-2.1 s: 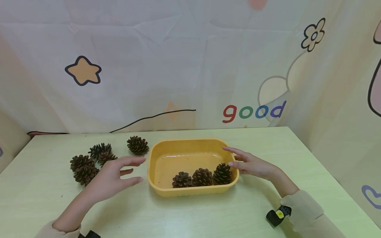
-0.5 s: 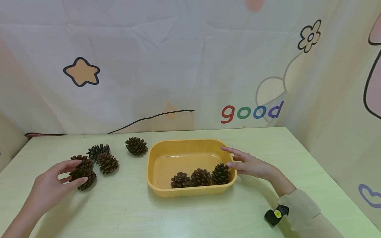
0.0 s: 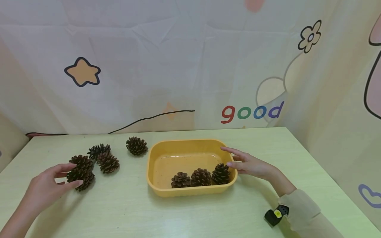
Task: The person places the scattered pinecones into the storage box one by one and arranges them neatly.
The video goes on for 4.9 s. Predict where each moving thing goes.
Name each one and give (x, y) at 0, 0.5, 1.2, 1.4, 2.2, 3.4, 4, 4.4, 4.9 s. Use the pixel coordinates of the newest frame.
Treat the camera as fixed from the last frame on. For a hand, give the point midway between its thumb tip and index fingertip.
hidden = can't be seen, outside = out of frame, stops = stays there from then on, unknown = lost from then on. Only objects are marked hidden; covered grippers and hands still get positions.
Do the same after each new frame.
brown pinecone: (82, 178) (82, 178) (82, 178) (81, 179) (99, 175) (147, 165) (160, 167) (161, 171) (161, 175)
left hand: (90, 169) (91, 169) (90, 169) (91, 170) (107, 167) (152, 159) (165, 160) (168, 164) (169, 167)

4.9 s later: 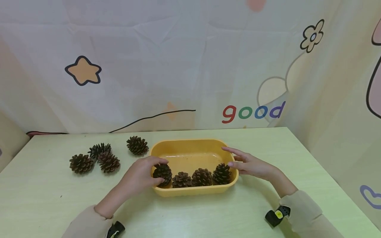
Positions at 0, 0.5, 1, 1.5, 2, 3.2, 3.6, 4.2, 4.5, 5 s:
left hand: (170, 167) (172, 170) (172, 172) (170, 168) (161, 166) (103, 152) (89, 148) (88, 150) (92, 153) (95, 155)

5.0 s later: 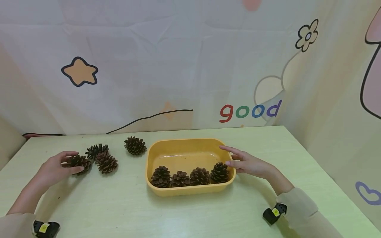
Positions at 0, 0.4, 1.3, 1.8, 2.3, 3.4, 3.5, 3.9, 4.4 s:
brown pinecone: (79, 165) (80, 165) (78, 161) (90, 157) (114, 154) (170, 149) (173, 148) (189, 146) (204, 151)
left hand: (92, 156) (92, 157) (88, 154) (100, 150) (123, 148) (176, 144) (179, 143) (194, 141) (209, 148)

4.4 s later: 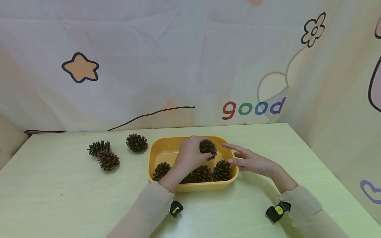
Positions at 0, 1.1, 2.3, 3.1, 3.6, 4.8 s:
brown pinecone: (207, 149) (217, 160) stops
left hand: (211, 146) (217, 154) (172, 148) (128, 152) (116, 151) (114, 152)

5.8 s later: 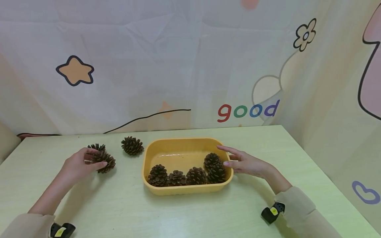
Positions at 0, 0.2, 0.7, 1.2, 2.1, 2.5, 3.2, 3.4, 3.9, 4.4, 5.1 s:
brown pinecone: (105, 163) (107, 161) (117, 157) (129, 151) (159, 150) (174, 153) (188, 154) (190, 156) (192, 156) (194, 158) (196, 158)
left hand: (112, 155) (114, 154) (124, 150) (134, 146) (164, 145) (178, 147) (193, 150) (194, 151) (195, 151) (199, 152) (201, 151)

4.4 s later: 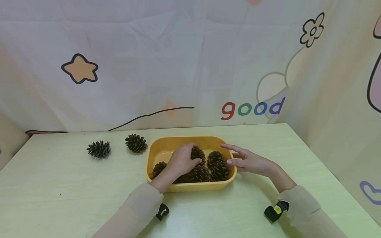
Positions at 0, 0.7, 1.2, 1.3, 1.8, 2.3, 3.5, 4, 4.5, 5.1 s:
left hand: (202, 150) (204, 149) (200, 147) (198, 147) (177, 144) (154, 142) (112, 147) (103, 145) (102, 141) (106, 143)

